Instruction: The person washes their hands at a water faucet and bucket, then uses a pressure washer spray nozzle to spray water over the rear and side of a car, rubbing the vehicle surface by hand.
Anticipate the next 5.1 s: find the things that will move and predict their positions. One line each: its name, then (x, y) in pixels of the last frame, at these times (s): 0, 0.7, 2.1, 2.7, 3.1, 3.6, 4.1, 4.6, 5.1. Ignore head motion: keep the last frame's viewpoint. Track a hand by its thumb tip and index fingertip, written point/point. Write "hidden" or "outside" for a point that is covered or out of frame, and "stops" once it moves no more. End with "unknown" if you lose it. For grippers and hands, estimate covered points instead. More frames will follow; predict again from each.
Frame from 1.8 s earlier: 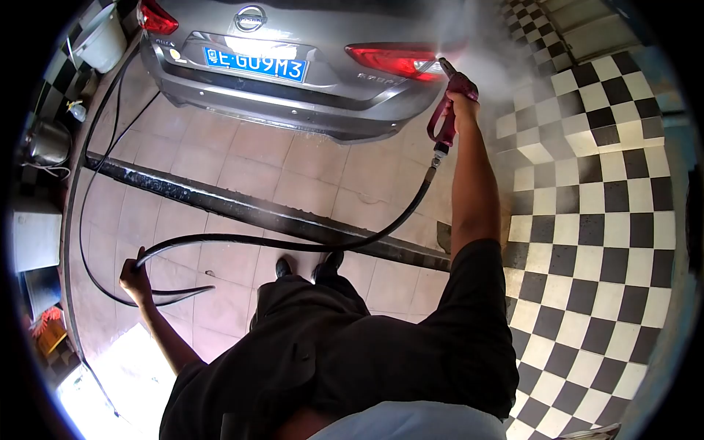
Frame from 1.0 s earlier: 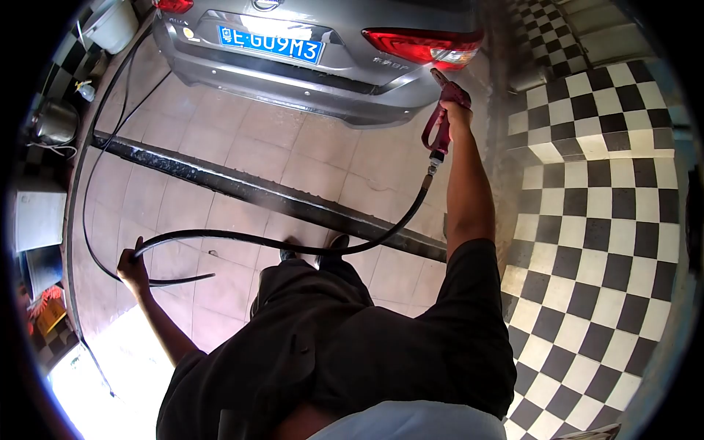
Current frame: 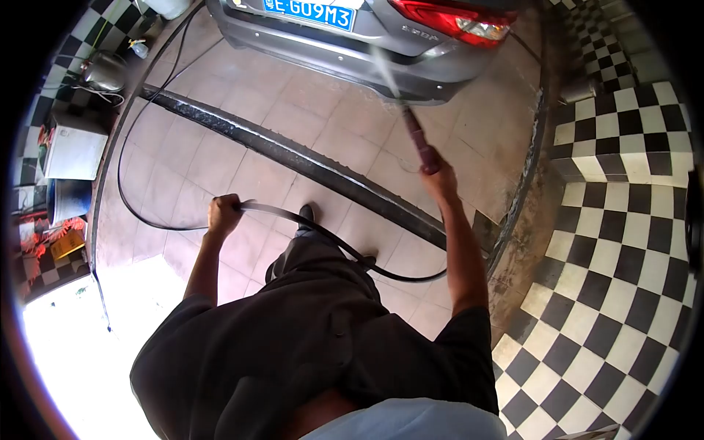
red pressure washer spray gun: (421, 145) (500, 234) (613, 190) (629, 117) (654, 95) (645, 91) (603, 39) (584, 21) (582, 26)
black pressure hose: (292, 216) (407, 273) (523, 235) (541, 205) (621, 179) (614, 164) (592, 136) (585, 129) (582, 127)
left hand: (253, 201)/(236, 211) (391, 261)/(368, 262) (513, 234)/(510, 228) (528, 208)/(524, 208) (617, 186)/(612, 184) (610, 169)/(608, 167) (588, 142)/(585, 143) (582, 135)/(579, 136) (579, 133)/(576, 133)
right hand: (428, 164)/(433, 145) (496, 256)/(502, 241) (611, 207)/(613, 195) (631, 131)/(631, 126) (655, 106)/(656, 101) (647, 100)/(645, 91) (607, 47)/(604, 42) (587, 29)/(586, 26) (586, 33)/(583, 28)

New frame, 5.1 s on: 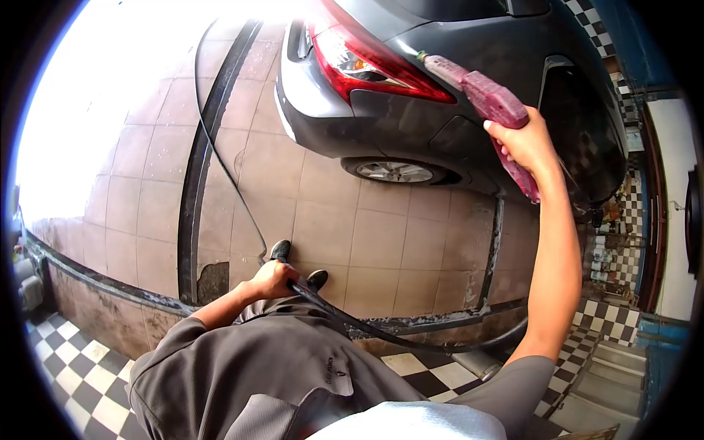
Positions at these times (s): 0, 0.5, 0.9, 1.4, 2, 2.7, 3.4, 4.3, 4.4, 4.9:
red pressure washer spray gun: (491, 99) (508, 109) (523, 131) (494, 92) (487, 72) (523, 73) (523, 79) (526, 85) (515, 81) (523, 106)
black pressure hose: (319, 301) (329, 304) (340, 308) (344, 246) (385, 152) (389, 152) (389, 157) (395, 158) (398, 155) (394, 169)
left hand: (294, 291)/(293, 285) (300, 292)/(301, 288) (311, 299)/(311, 294) (330, 222)/(326, 221) (386, 134)/(386, 123) (398, 63)/(411, 40) (398, 56)/(412, 36) (392, 65)/(405, 45) (392, 64)/(405, 45) (396, 59)/(413, 43)
right hand: (493, 123)/(499, 121) (503, 137)/(506, 126) (517, 161)/(520, 149) (511, 124)/(510, 100) (511, 109)/(506, 78) (545, 118)/(546, 93) (539, 125)/(548, 107) (544, 132)/(544, 103) (539, 130)/(538, 99) (546, 155)/(547, 124)

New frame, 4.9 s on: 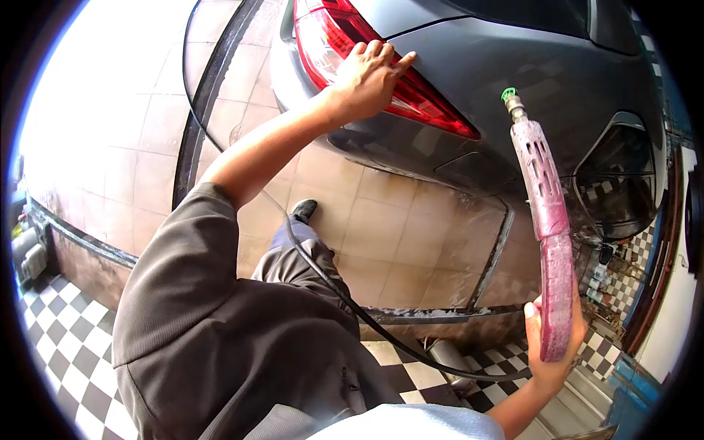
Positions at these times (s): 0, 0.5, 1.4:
red pressure washer spray gun: (550, 220) (540, 289) (522, 311)
black pressure hose: (328, 282) (337, 277) (348, 271)
left hand: (384, 78)/(415, 55) (387, 79)/(419, 57) (425, 64)/(405, 74)
right hand: (539, 313)/(567, 268) (512, 349)/(530, 333) (503, 341)/(506, 342)

